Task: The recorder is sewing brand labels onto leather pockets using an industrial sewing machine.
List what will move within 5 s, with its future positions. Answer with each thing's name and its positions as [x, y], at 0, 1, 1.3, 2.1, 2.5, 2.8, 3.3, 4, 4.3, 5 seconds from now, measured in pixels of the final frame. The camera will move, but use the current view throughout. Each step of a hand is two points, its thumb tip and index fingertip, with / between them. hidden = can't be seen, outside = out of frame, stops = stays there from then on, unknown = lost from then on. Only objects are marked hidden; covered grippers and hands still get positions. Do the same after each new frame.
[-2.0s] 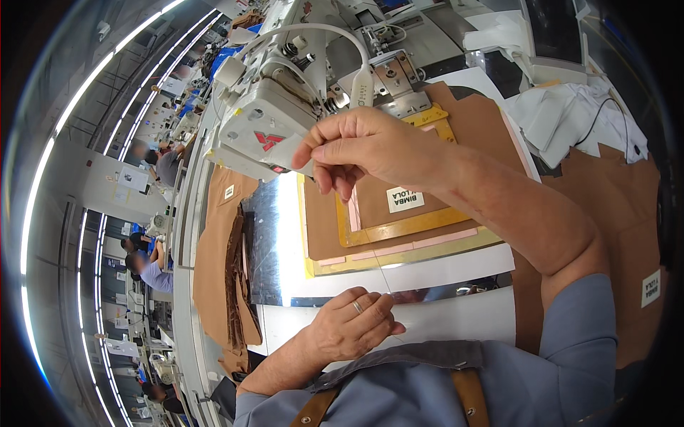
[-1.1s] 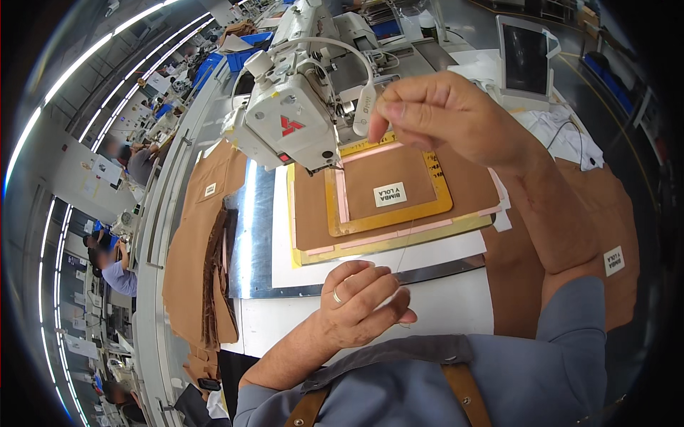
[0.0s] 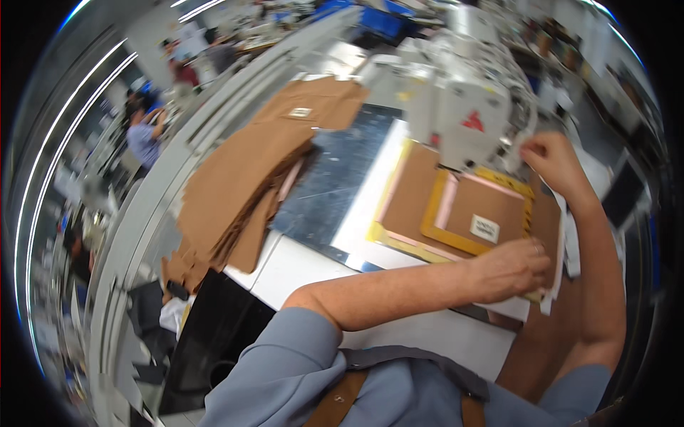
thin brown sewing thread: hidden [494, 119] [494, 119] [492, 127] [489, 127] [491, 127] [497, 124] [553, 265] [523, 283] [428, 296]
left hand: [526, 289]/[529, 284] [518, 278]/[529, 274] [518, 277]/[528, 272] [500, 179]/[483, 134] [501, 174]/[478, 135] [503, 175]/[475, 136] [502, 173]/[479, 135] [527, 284]/[562, 261] [493, 277]/[498, 277] [424, 294]/[421, 293]
right hand: [522, 151]/[526, 152] [495, 124]/[492, 117] [494, 124]/[491, 115] [493, 127]/[491, 117] [492, 127]/[490, 116] [493, 124]/[493, 117] [506, 125]/[507, 124] [557, 266]/[560, 262] [548, 298]/[548, 293] [603, 302]/[602, 296]

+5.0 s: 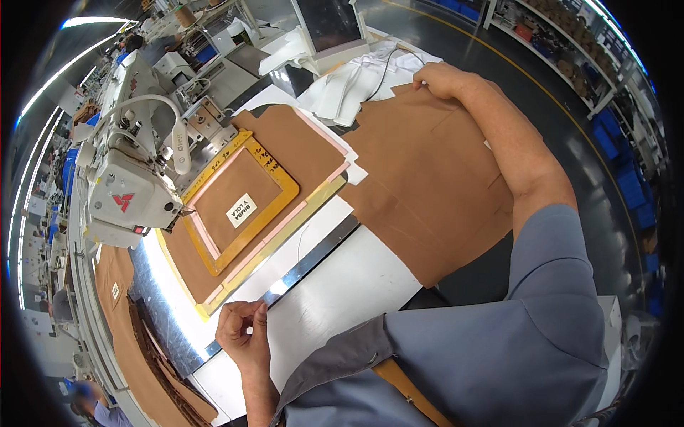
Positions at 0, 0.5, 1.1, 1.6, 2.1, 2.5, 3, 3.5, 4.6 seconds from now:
thin brown sewing thread: [267, 301] [274, 301] [290, 309] [225, 246] [224, 245] [224, 240] [252, 240] [250, 249] hidden
metal thread snips on a black cord: hidden [356, 116] [342, 129] [333, 125] [331, 189] [299, 221] [289, 211] [290, 223] [299, 269]
left hand: [263, 304]/[260, 307] [270, 304]/[266, 308] [286, 314]/[281, 317] [225, 254]/[223, 254] [222, 248]/[222, 246] [225, 245]/[224, 241] [248, 252]/[243, 247] [243, 259]/[243, 253] outside
right hand: [428, 87]/[422, 85] [374, 9]/[385, 2] [408, 119]/[407, 105] [337, 140]/[340, 135] [337, 204]/[327, 197] [296, 253]/[292, 252] [264, 227]/[255, 245] [255, 243]/[253, 255] [267, 357]/[222, 312]

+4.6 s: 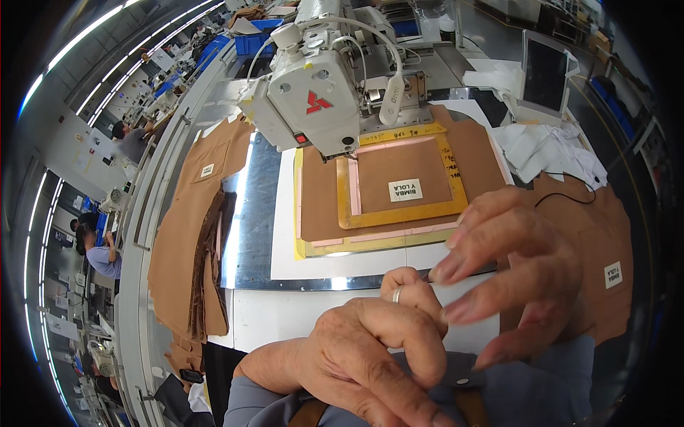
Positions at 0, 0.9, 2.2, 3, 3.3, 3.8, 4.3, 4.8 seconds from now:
thin brown sewing thread: hidden [387, 216] [348, 71] [345, 51] [344, 48] [347, 51] [346, 51] [360, 53]
metal thread snips on a black cord: [430, 275] [488, 217] stops
left hand: outside [377, 252]/[371, 248] [341, 106]/[342, 95] [338, 100]/[327, 87] [339, 97]/[331, 86] [335, 102]/[329, 92] [337, 106]/[328, 98] [348, 97]/[336, 83]
right hand: [467, 351]/[454, 292] [410, 96]/[404, 89] [346, 48]/[342, 51] [348, 51]/[345, 53] [346, 49]/[343, 51] [349, 53]/[345, 51] [349, 52]/[346, 53] [364, 49]/[365, 53]

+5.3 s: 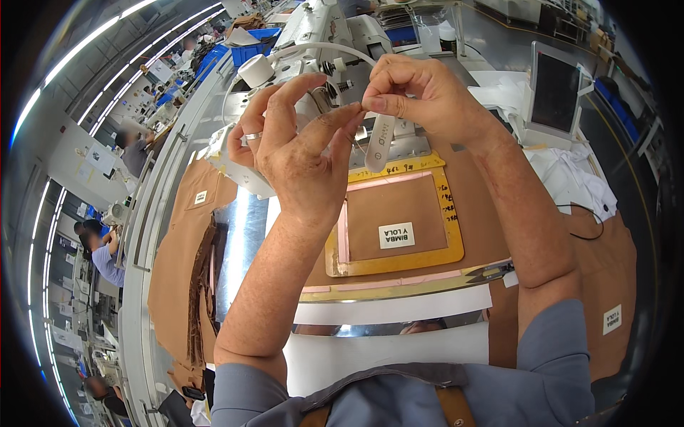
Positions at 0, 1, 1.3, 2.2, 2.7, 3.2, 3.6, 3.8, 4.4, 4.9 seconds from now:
thin brown sewing thread: [363, 108] [330, 79] [330, 78] [326, 80] [323, 78] [324, 84] [317, 121] [307, 121] [327, 177] [348, 225]
left hand: [354, 121]/[352, 110] [347, 262]/[348, 258] [353, 258]/[356, 255] [353, 255]/[353, 251] [322, 117]/[307, 102] [313, 100]/[316, 100] [303, 141]/[292, 138] [275, 138]/[271, 131] [286, 186]/[282, 178] [344, 274]/[337, 271]
right hand: [368, 108]/[369, 108] [332, 80]/[334, 80] [333, 81]/[331, 80] [328, 83]/[326, 84] [326, 84]/[324, 85] [326, 87]/[320, 85] [380, 114]/[380, 115] [388, 160]/[388, 162] [362, 226]/[359, 222] [362, 187]/[361, 181]

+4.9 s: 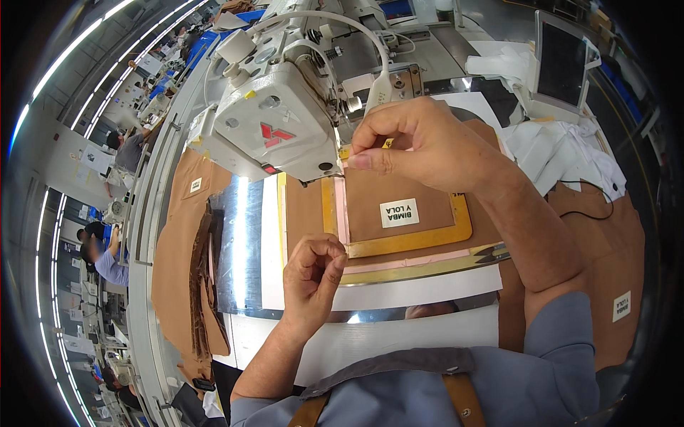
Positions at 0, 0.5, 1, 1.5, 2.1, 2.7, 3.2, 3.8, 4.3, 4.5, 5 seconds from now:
thin brown sewing thread: [346, 203] [357, 135] [389, 260] [394, 272] [341, 133] [338, 118] [340, 121] [345, 196] [345, 156] [345, 154] [347, 184]
left hand: [344, 256]/[337, 254] [385, 156]/[356, 149] [391, 316]/[387, 319] [387, 337]/[382, 335] [323, 101]/[319, 95] [313, 73]/[303, 79] [310, 77]/[304, 77] [350, 243]/[344, 238] [339, 190]/[359, 163] [339, 179]/[358, 150] [346, 206]/[367, 186]
right hand: [358, 160]/[357, 154] [369, 128]/[366, 128] [370, 133]/[376, 140] [342, 157]/[328, 172] [344, 142]/[339, 158] [337, 129]/[338, 143] [339, 133]/[340, 142] [338, 149]/[341, 161] [331, 158]/[337, 172] [334, 155]/[334, 166] [340, 187]/[343, 187]

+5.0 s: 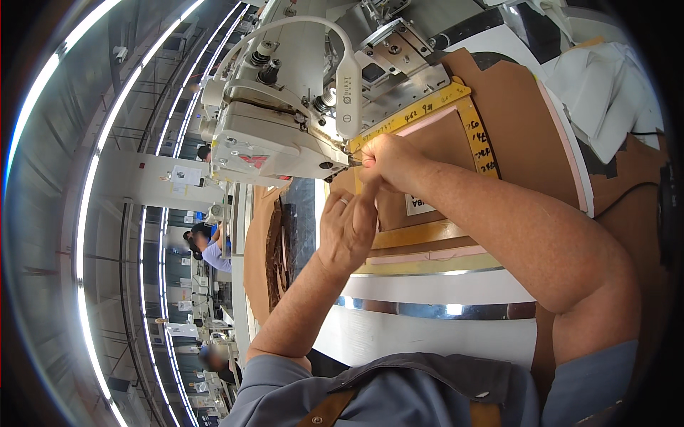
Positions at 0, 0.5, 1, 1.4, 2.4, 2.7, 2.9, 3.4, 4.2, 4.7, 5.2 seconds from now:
thin brown sewing thread: [370, 173] [358, 217] [347, 153] [358, 167] [347, 170] [345, 168] [343, 163] [338, 157] [342, 156] [345, 176] [340, 169]
left hand: [370, 196]/[378, 176] [404, 281]/[390, 273] [417, 328]/[414, 314] [353, 206]/[356, 190] [318, 166]/[311, 171] [315, 167]/[310, 171] [309, 167]/[305, 168] [310, 166]/[303, 167] [315, 168]/[308, 171] [314, 168]/[307, 169] [320, 176]/[319, 173]
right hand: [369, 175]/[374, 174] [335, 168]/[334, 195] [344, 155]/[350, 166] [354, 170]/[361, 179] [357, 142]/[359, 146] [358, 144]/[361, 149] [361, 141]/[366, 147] [352, 145]/[359, 150] [356, 137]/[363, 141] [350, 146]/[356, 152] [358, 158]/[366, 162]

